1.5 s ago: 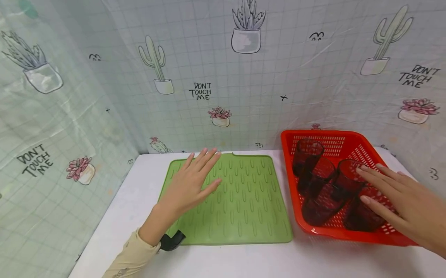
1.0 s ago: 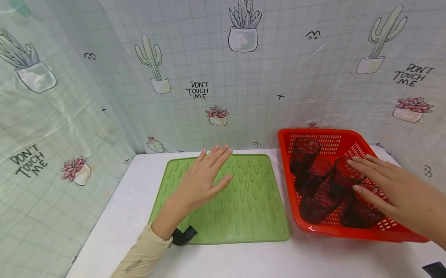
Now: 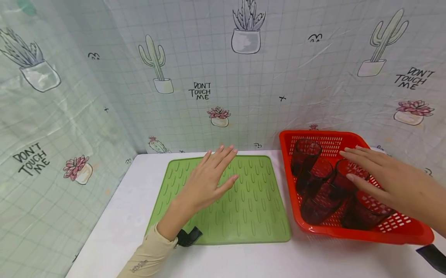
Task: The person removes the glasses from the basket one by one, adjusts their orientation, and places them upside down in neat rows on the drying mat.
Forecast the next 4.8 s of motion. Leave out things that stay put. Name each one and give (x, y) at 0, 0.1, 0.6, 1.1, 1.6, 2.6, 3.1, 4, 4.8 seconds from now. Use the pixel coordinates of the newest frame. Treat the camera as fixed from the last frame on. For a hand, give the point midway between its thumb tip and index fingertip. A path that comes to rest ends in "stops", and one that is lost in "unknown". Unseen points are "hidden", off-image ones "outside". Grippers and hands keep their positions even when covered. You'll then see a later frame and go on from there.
dark blue-tinted drinking glass: (305, 157) (305, 157) (305, 157) (305, 157) (305, 157) (305, 157) (304, 155) (303, 150) (310, 138)
right hand: (344, 171) (342, 170) (333, 160) (332, 151) (311, 139) (297, 145) (298, 148) (302, 147) (309, 133)

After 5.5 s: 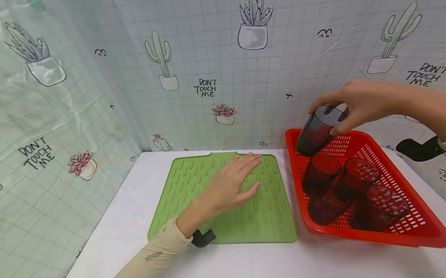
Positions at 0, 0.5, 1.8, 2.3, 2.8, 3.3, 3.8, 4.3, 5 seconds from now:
dark blue-tinted drinking glass: (319, 131) (317, 137) (307, 147) (307, 148) (302, 148) (299, 149) (303, 160) (304, 162) (299, 163)
left hand: (260, 172) (261, 163) (291, 160) (293, 162) (290, 159) (284, 153) (287, 157) (287, 158) (280, 158)
right hand: (320, 124) (318, 131) (307, 142) (307, 143) (305, 145) (296, 144) (294, 158) (294, 162) (293, 163)

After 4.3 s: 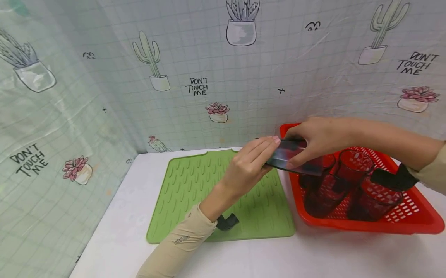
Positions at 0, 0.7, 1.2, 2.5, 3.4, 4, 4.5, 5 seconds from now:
dark blue-tinted drinking glass: (294, 156) (289, 158) (288, 156) (263, 157) (226, 157) (205, 153) (194, 153) (185, 156)
left hand: (278, 152) (271, 153) (262, 137) (251, 139) (217, 142) (197, 137) (189, 139) (182, 141)
right hand: (286, 157) (284, 158) (284, 152) (294, 150) (316, 160) (314, 162) stops

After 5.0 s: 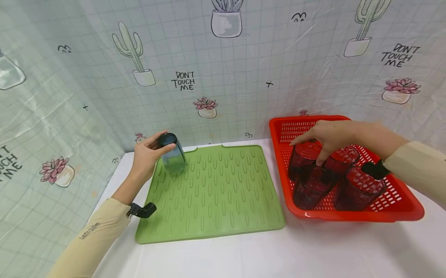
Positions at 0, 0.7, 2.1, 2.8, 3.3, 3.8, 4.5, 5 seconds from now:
dark blue-tinted drinking glass: (304, 161) (304, 161) (304, 161) (301, 158) (305, 146) (311, 137) (304, 136) (297, 138)
left hand: (169, 138) (169, 143) (169, 140) (185, 146) (201, 155) (211, 160) (237, 154) (262, 152)
right hand: (304, 157) (302, 156) (302, 157) (299, 154) (303, 142) (310, 131) (309, 130) (302, 133)

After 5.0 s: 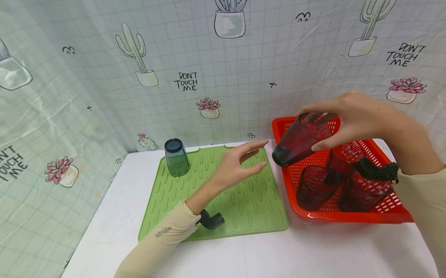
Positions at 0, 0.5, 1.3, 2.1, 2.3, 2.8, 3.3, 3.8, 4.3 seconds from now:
dark blue-tinted drinking glass: (302, 140) (295, 143) (289, 143) (286, 149) (287, 150) (289, 153) (294, 154) (294, 147) (292, 136)
left hand: (266, 154) (284, 155) (277, 152) (275, 152) (277, 152) (280, 154) (283, 156) (279, 148) (273, 120)
right hand: (307, 135) (302, 136) (296, 133) (282, 148) (282, 149) (288, 155) (292, 156) (295, 151) (292, 141)

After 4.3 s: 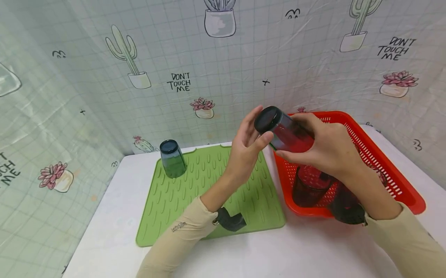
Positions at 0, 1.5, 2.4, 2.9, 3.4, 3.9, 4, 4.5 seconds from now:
dark blue-tinted drinking glass: (284, 133) (248, 141) (221, 142) (215, 144) (210, 147) (207, 151) stops
left hand: (264, 117) (245, 123) (222, 126) (216, 130) (211, 134) (209, 138) (208, 138) (206, 140)
right hand: (285, 138) (292, 162) (304, 182) stops

